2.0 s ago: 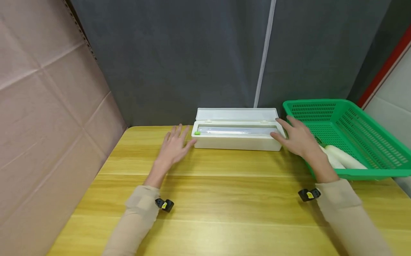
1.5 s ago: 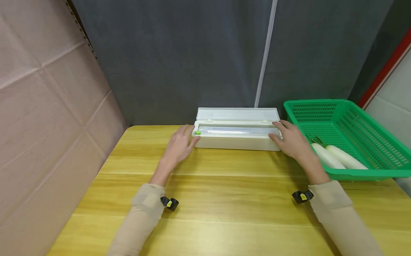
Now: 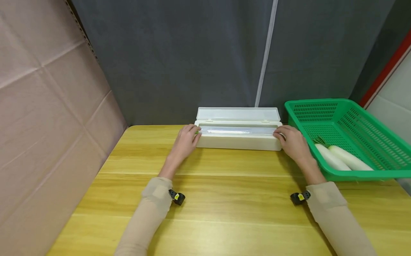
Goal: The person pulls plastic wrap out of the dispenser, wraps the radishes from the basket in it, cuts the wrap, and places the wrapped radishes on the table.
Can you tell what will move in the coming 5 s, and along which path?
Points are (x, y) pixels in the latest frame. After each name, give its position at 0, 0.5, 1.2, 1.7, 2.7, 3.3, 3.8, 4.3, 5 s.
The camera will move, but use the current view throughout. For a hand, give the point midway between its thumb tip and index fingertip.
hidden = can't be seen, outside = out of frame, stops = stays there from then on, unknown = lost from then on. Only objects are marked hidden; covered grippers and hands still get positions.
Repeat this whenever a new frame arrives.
white plastic wrap dispenser: (239, 132) (239, 132) (239, 132) (239, 132) (238, 131) (232, 133) stops
clear plastic wrap sheet: (238, 131) (239, 131) (240, 130) (239, 129) (239, 124) (232, 125) (230, 123) (231, 121) (232, 117)
left hand: (201, 132) (205, 132) (204, 131) (203, 125) (202, 121) (194, 120) (191, 116) (190, 110) (191, 101)
right hand: (276, 134) (279, 131) (280, 127) (281, 125) (281, 118) (273, 115) (272, 112) (276, 108) (280, 101)

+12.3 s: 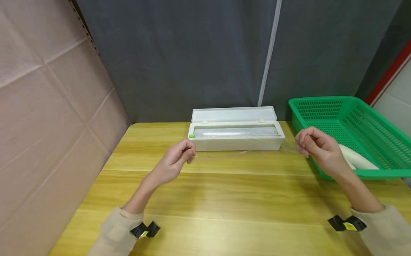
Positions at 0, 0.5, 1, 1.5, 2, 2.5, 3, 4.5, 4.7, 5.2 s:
clear plastic wrap sheet: (243, 144) (244, 152) (243, 158) (240, 161) (239, 164) (239, 165) stops
left hand: (193, 155) (198, 168) (200, 174) (198, 181) (197, 190) (198, 194) (201, 194) (200, 192) (200, 193) (200, 187)
right hand: (303, 141) (301, 148) (296, 162) (292, 179) (289, 189) (285, 194) (278, 187) (280, 187) (283, 187) (284, 174)

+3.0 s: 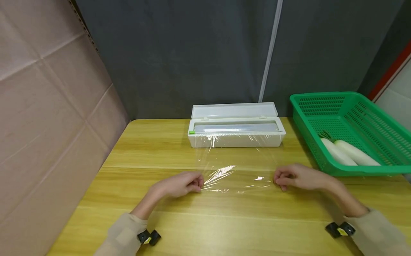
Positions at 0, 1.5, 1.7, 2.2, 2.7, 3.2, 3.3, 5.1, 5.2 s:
left hand: (201, 191) (200, 189) (201, 190) (200, 184) (200, 182) stops
right hand: (278, 184) (281, 184) (283, 184) (285, 171) (294, 154) (314, 136) (321, 133) unknown

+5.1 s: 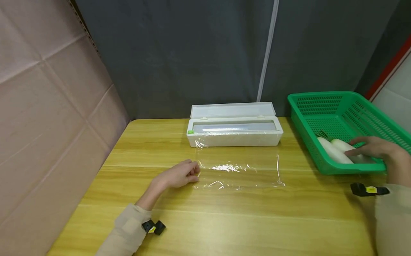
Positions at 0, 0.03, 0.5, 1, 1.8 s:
white radish with green stalks: (351, 151) (351, 151) hidden hidden (344, 122)

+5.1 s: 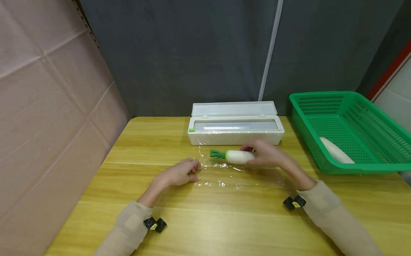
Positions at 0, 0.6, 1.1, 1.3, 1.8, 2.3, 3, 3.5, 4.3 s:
right hand: (244, 160) (241, 162) (241, 160) (242, 158) (248, 153) (258, 160) (274, 172) (280, 185) (279, 179)

